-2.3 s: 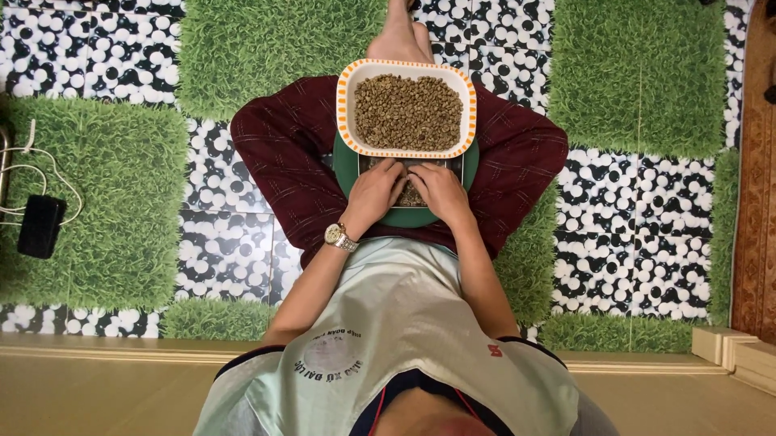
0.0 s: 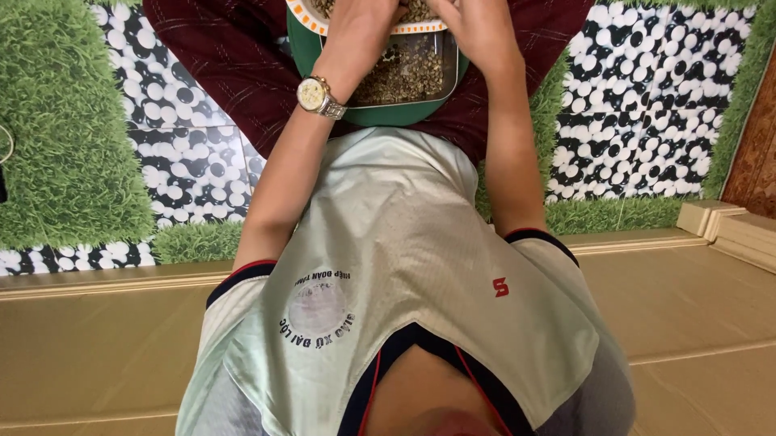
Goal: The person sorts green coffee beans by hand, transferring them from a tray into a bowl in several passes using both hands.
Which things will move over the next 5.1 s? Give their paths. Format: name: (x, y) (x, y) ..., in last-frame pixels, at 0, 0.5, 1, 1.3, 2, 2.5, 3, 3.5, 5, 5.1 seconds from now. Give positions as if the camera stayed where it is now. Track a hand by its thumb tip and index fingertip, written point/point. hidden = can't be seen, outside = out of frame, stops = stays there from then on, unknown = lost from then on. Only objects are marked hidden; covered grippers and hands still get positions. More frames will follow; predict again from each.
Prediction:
right hand: outside (423, 19)/(412, 16) unknown

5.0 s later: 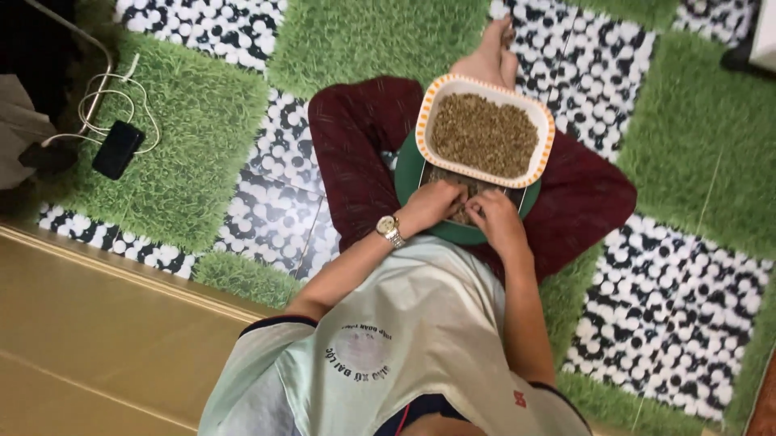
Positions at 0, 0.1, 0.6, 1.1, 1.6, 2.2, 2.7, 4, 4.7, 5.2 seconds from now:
pinch of green coffee beans: hidden hidden hidden hidden hidden hidden (480, 208) (486, 208) (517, 165) hidden
left hand: (456, 207)/(457, 204) (456, 206)/(456, 204) (458, 198)/(457, 197) (460, 168)/(460, 161) (452, 207)/(456, 202) (457, 208)/(462, 199) (463, 203)/(465, 199) (460, 208)/(461, 204) (471, 170)/(471, 166) (452, 134)/(461, 127)
right hand: (471, 213)/(470, 209) (470, 212)/(471, 209) (467, 206)/(471, 202) (489, 181)/(492, 177) (471, 216)/(472, 205) (473, 210)/(473, 208) (473, 212)/(476, 209) (477, 206)/(477, 207) (504, 160)/(506, 149) (478, 206)/(476, 204)

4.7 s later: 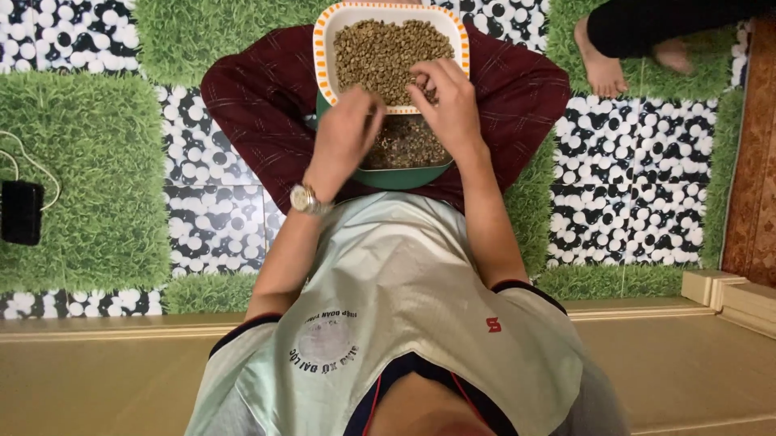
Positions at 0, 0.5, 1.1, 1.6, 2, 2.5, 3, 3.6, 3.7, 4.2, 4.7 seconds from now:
pinch of green coffee beans: hidden hidden hidden hidden hidden hidden hidden hidden (415, 151) (421, 156) (442, 136)
left hand: (379, 111)/(377, 107) (322, 82)/(326, 71) (293, 125)/(293, 119) (268, 165)/(266, 159) (329, 175)/(325, 167) (361, 176)/(361, 170) (388, 165)/(390, 157) (397, 166)/(395, 159) (395, 164)/(394, 158) (395, 157)/(398, 152) (392, 167)/(391, 167)
right hand: (413, 88)/(411, 75) (403, 146)/(399, 145) (402, 150)/(400, 151) (404, 156)/(403, 157) (398, 144)/(398, 139) (406, 162)/(404, 151) (411, 167)/(409, 155) (407, 159)/(411, 158) (406, 156)/(410, 155) (410, 155)/(409, 150) (423, 125)/(432, 130)

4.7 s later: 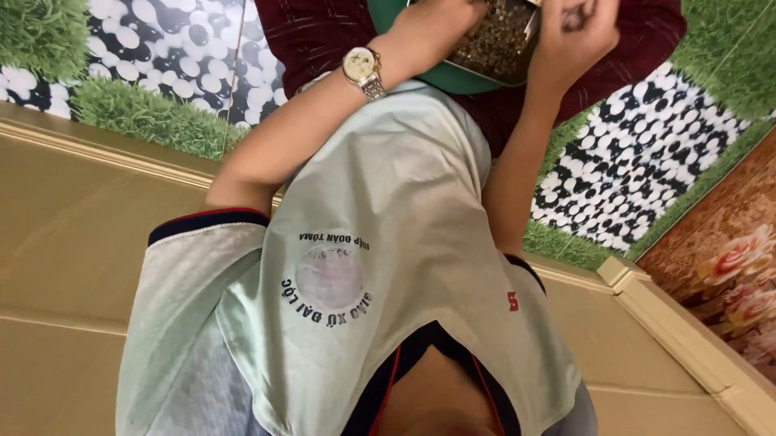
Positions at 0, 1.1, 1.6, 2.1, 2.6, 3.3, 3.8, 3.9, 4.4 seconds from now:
pinch of green coffee beans: hidden hidden (519, 29) outside hidden hidden hidden hidden hidden
left hand: (466, 29)/(465, 29) (471, 23)/(469, 21) (471, 8)/(468, 2) (463, 20)/(462, 14) (456, 14)/(461, 4) (465, 35)/(463, 30) outside outside (457, 37)/(462, 21)
right hand: outside (484, 42)/(489, 32) (501, 28)/(503, 15) outside (485, 60)/(494, 42) (490, 56)/(498, 52) (487, 62)/(498, 66) (485, 60)/(500, 72) (498, 57)/(503, 55)

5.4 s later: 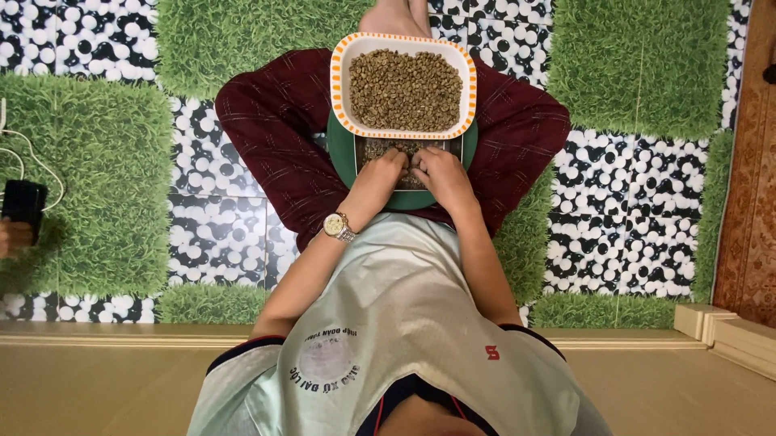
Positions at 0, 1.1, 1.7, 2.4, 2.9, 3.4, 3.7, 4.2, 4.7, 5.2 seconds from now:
left hand: (404, 173)/(400, 168) (404, 168)/(402, 168) (396, 136)/(396, 132) (376, 105)/(369, 96) (392, 170)/(390, 162) (391, 171)/(392, 159) (402, 159)/(400, 147) (395, 166)/(392, 163) (402, 169)/(399, 164) (403, 169)/(400, 163)
right hand: (418, 170)/(418, 163) (419, 166)/(415, 164) (419, 157)/(415, 149) (414, 184)/(412, 179) (412, 171)/(414, 165) unknown

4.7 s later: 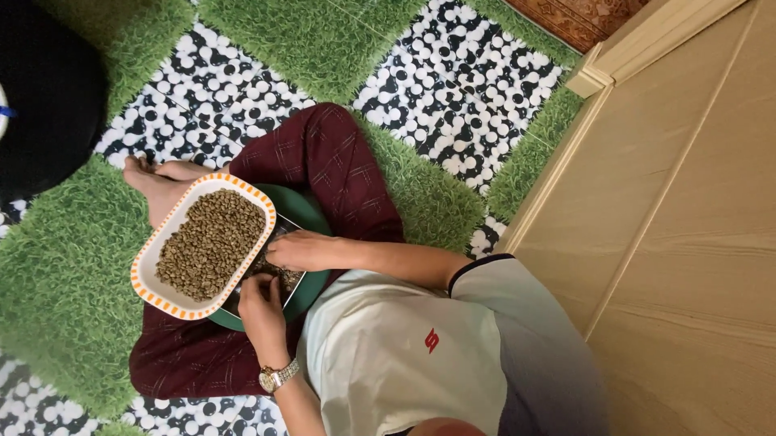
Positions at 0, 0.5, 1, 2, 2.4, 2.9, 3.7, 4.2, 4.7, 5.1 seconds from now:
left hand: (277, 280)/(270, 281) (277, 280)/(270, 280) (267, 276)/(264, 274) (201, 272)/(198, 272) (267, 275)/(257, 273) (270, 270)/(261, 265) (265, 270)/(262, 266) (259, 269)/(258, 269) (260, 270)/(258, 273) (259, 276)/(255, 273)
right hand: (285, 268)/(283, 261) (278, 264)/(277, 259) (276, 263)/(276, 257) (280, 256)/(270, 250) (279, 257)/(270, 249) (271, 260)/(270, 254) (277, 258)/(276, 256) (270, 262)/(270, 259) (224, 241)/(230, 240) (259, 263)/(267, 260)

